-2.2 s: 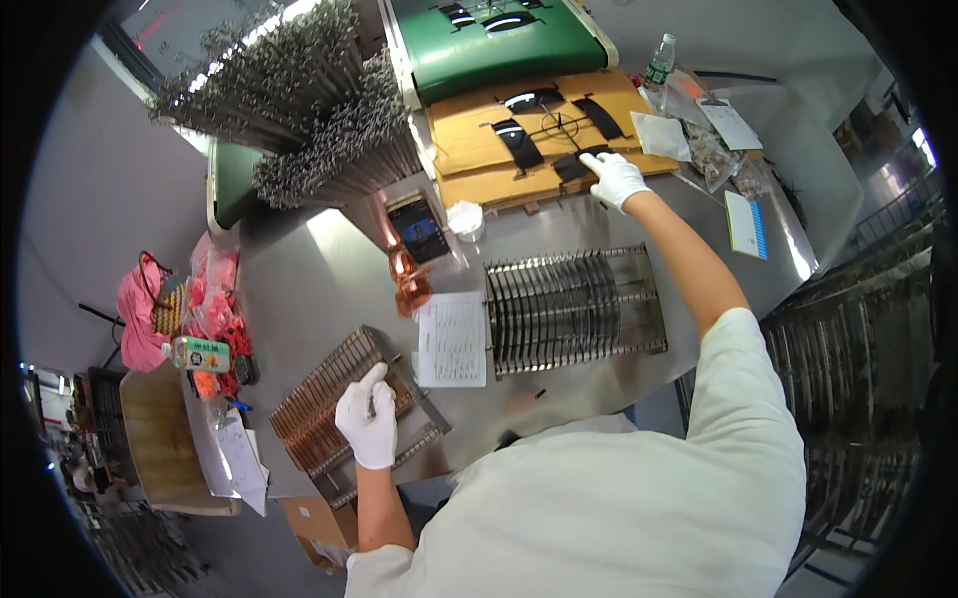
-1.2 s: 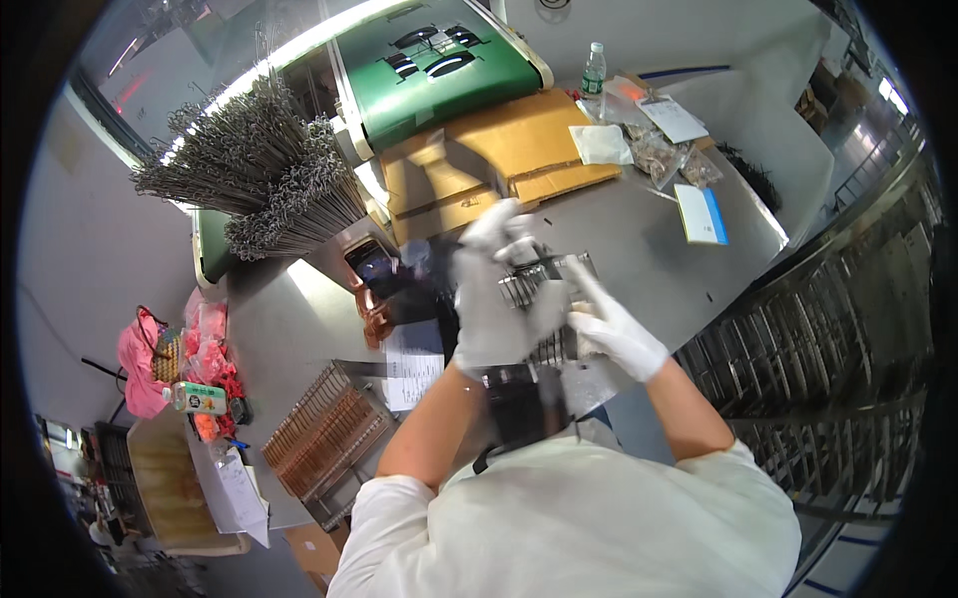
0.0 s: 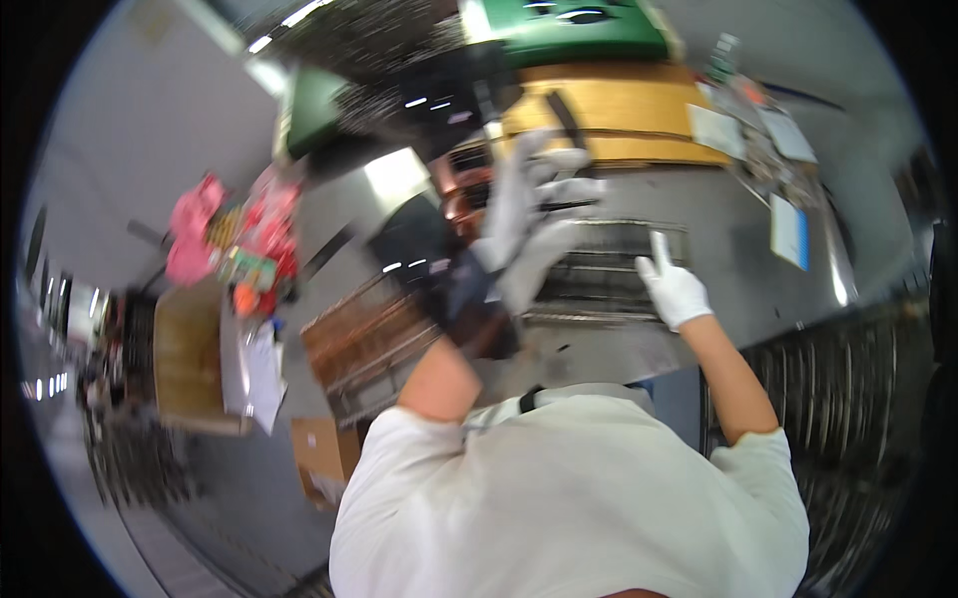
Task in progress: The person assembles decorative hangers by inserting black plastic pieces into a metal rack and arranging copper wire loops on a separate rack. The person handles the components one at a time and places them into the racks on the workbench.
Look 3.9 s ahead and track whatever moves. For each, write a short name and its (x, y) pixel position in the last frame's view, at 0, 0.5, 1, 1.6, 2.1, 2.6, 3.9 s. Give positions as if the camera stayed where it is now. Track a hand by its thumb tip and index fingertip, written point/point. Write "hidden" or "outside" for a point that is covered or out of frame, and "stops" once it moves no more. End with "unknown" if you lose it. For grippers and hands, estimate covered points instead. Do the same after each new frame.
black ring-and-cross plastic sprue: (531, 194) (593, 266) (521, 239) (582, 292) (523, 279) (568, 300) hidden
dark curved plastic lens: (566, 123) (685, 321) (661, 244) hidden hidden hidden hidden
dark curved plastic lens: (442, 102) (589, 125) (521, 105) (640, 201) (675, 243) hidden hidden
dark curved plastic lens: (439, 271) (451, 243) (383, 225) (488, 199) (452, 173) (541, 187) (673, 255)
left hand: (586, 229)/(563, 143) (599, 297)/(651, 221) (471, 233)/(548, 180) (541, 235)/(614, 260) (439, 214)/(566, 255) (574, 232)/(608, 313) (512, 195)/(520, 187)
right hand: (645, 270)/(665, 238) (662, 285)/(644, 222) (660, 252)/(649, 268) (636, 262)/(662, 185) (669, 247)/(656, 276) (651, 248)/(664, 188) (665, 253)/(669, 252)

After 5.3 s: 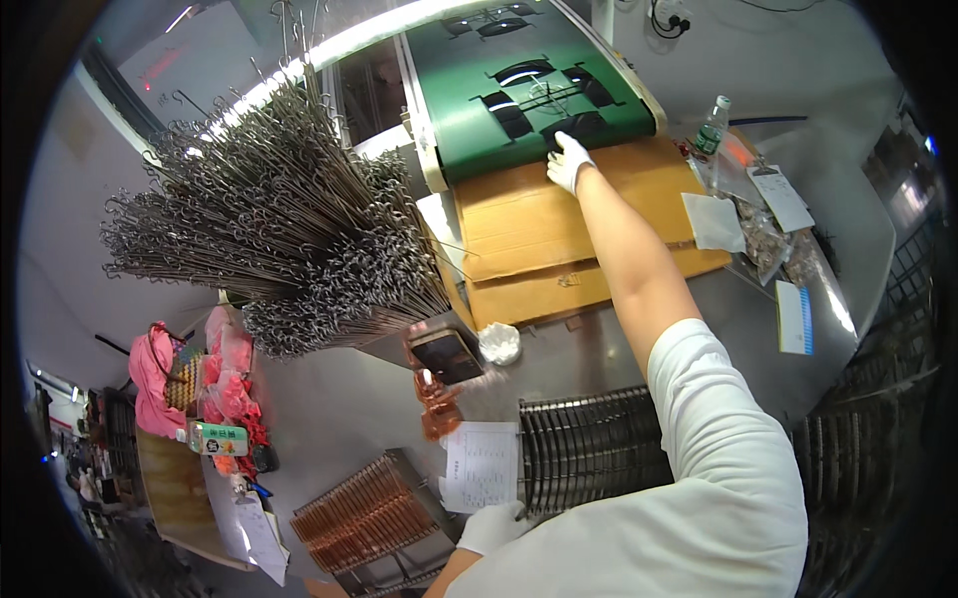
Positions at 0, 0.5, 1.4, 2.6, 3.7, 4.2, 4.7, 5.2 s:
black ring-and-cross plastic sprue: (546, 102) (607, 126) outside (496, 563) outside outside outside outside
dark curved plastic lens: (573, 127) (682, 169) hidden (735, 464) hidden hidden hidden hidden
dark curved plastic lens: (590, 87) (637, 114) outside (671, 561) (736, 446) hidden hidden hidden
dark curved plastic lens: (521, 72) (540, 93) outside outside (677, 593) outside (769, 462) hidden
dark curved plastic lens: (506, 115) (618, 153) hidden outside outside outside outside outside
left hand: (530, 516)/(516, 516) (511, 491)/(508, 485) (663, 495)/(619, 475) (446, 578)/(456, 505) outside/(611, 542) (563, 555)/(655, 512) (529, 566)/(611, 553) (562, 470)/(639, 510)
right hand: (567, 127)/(561, 141) (666, 168)/(656, 184) (626, 480)/(734, 360) (686, 411)/(676, 421) (700, 397)/(682, 414) (690, 455)/(740, 390) (726, 392)/(705, 410) (694, 415)/(717, 369)

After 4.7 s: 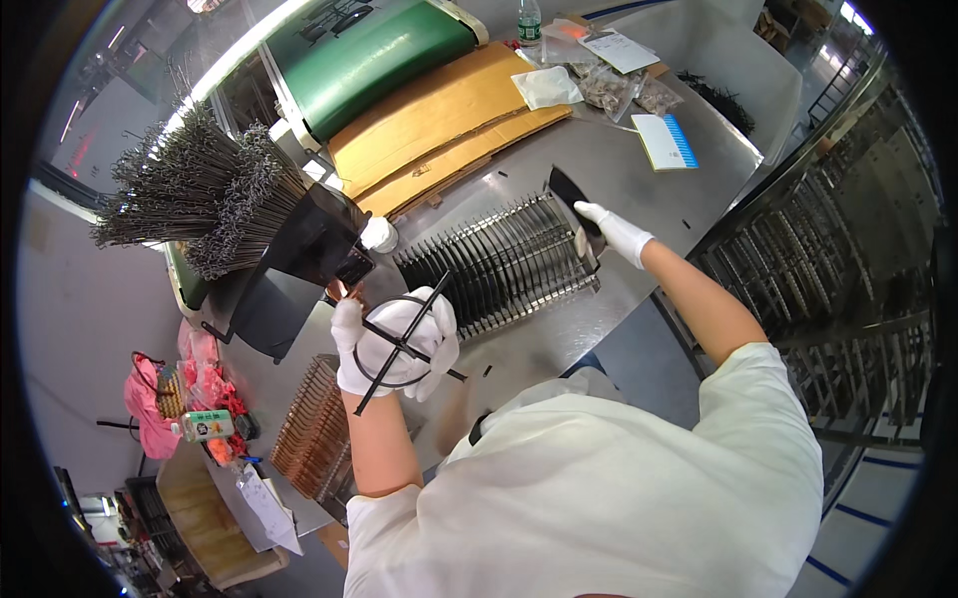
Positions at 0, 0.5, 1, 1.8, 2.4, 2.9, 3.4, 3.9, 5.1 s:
slotted metal rack of dark lenses: (498, 269) (498, 269) (498, 269) (498, 269) (498, 269) (520, 256) (568, 238) (541, 262) (553, 251)
black ring-and-cross plastic sprue: (400, 344) (439, 328) (435, 377) hidden hidden hidden hidden hidden hidden
dark curved plastic lens: (292, 269) (339, 258) (553, 175) (576, 217) hidden hidden hidden hidden hidden
thin hooked metal rod: hidden hidden hidden hidden hidden hidden (393, 292) (422, 316) (539, 296)
left hand: (331, 307)/(451, 329) (380, 263)/(484, 298) (417, 340)/(439, 343) (139, 146)/(120, 152) (108, 159)/(112, 160) unknown
right hand: (574, 202)/(568, 228) (549, 230)/(567, 192) (563, 228)/(544, 212) (566, 221)/(573, 231) (572, 168)/(562, 142) (612, 255)/(618, 235) (654, 274)/(664, 250) (511, 295)/(479, 261) (633, 267)/(606, 231)

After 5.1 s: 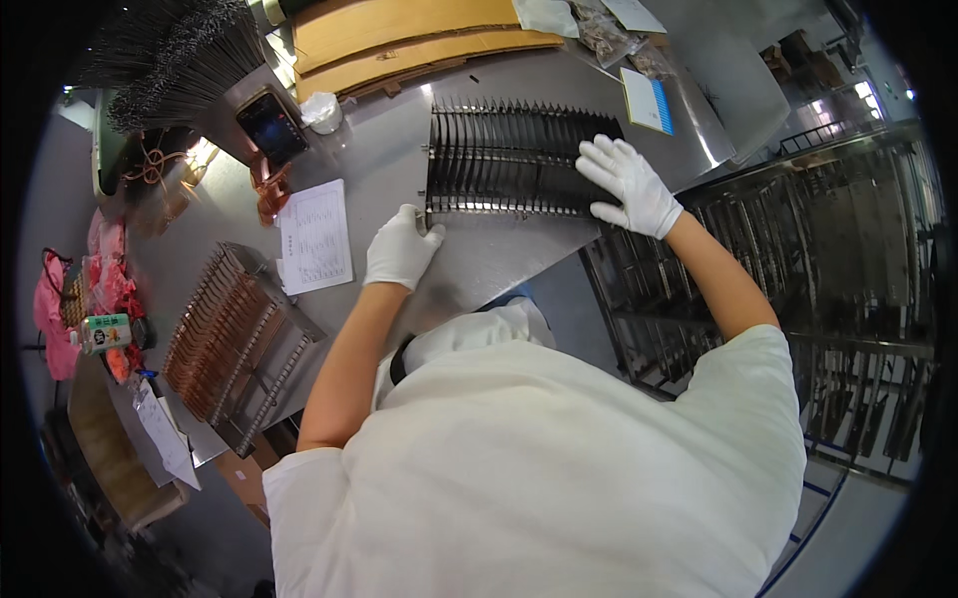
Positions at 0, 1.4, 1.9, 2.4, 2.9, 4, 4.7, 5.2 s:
slotted metal rack of dark lenses: (524, 160) (496, 182) stops
thin hooked metal rod: hidden hidden hidden hidden hidden (386, 168) (378, 170) (442, 162)
right hand: (597, 204)/(582, 159) (432, 167)/(404, 132) (436, 205)/(398, 172) (437, 204)/(398, 172) (437, 204)/(397, 169) (435, 189)/(399, 153) (498, 124)/(479, 77) (524, 130)/(512, 93)

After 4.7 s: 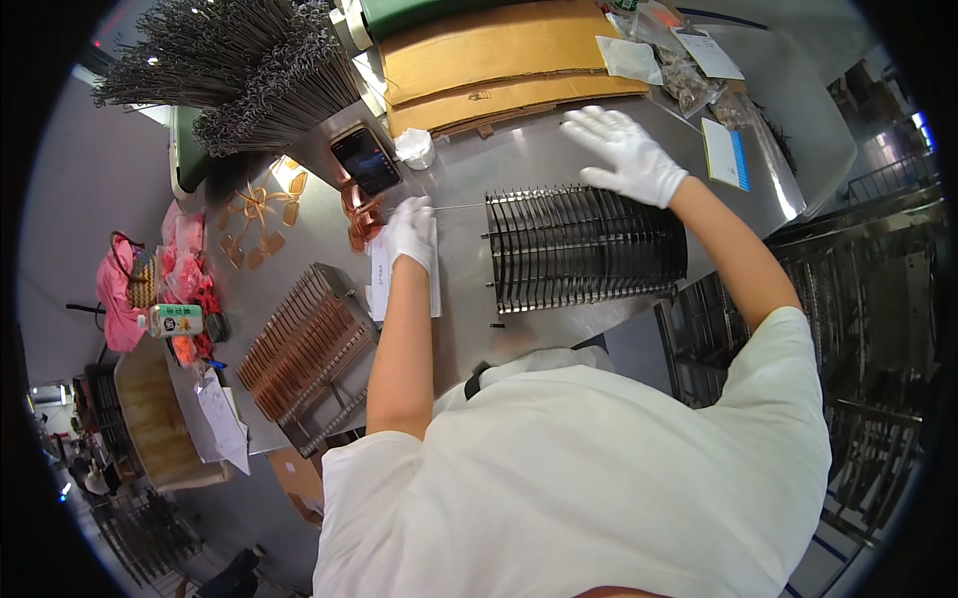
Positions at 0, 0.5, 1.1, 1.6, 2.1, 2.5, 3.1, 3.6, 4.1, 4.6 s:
slotted metal rack of dark lenses: (584, 248) (584, 248) (579, 245) (523, 250) (537, 221) (551, 223) stops
thin hooked metal rod: (464, 206) (527, 204) hidden hidden hidden hidden hidden hidden hidden hidden
handwritten paper forms: (401, 274) (401, 274) (401, 274) (401, 274) (401, 274) (404, 262) (436, 259) stops
left hand: (411, 200)/(421, 198) (465, 200)/(469, 200) (495, 213)/(479, 195) (460, 325)/(470, 276) (523, 316)/(525, 304) (446, 292)/(412, 268) (448, 319)/(439, 271) (444, 303)/(434, 280) stops
right hand: (585, 180)/(568, 131) (608, 185)/(597, 145) (609, 157)/(606, 168) (594, 280)/(592, 257) (484, 144)/(485, 143) (469, 142)/(465, 140) (594, 228)/(593, 218) (597, 222)/(596, 211) (595, 233)/(599, 225) (604, 223)/(601, 210)

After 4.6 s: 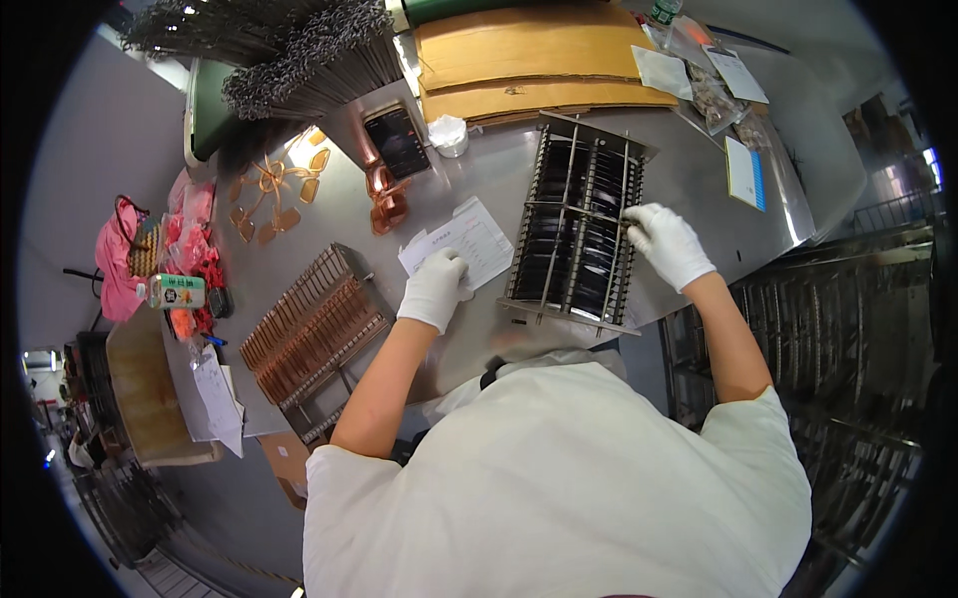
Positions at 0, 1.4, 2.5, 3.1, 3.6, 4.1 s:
white paper sheet: hidden (435, 214) (403, 234) (293, 244) (512, 173) (618, 214)
left hand: (464, 291)/(460, 274) (434, 246)/(439, 237) (371, 244)/(372, 226) (319, 291)/(304, 248) (243, 245)/(237, 239) (218, 277)/(213, 277)
right hand: (632, 229)/(630, 216) (473, 247)/(472, 244) (481, 230)/(455, 207) (466, 232)/(448, 205) (523, 185)/(530, 144) (629, 215)/(653, 188)

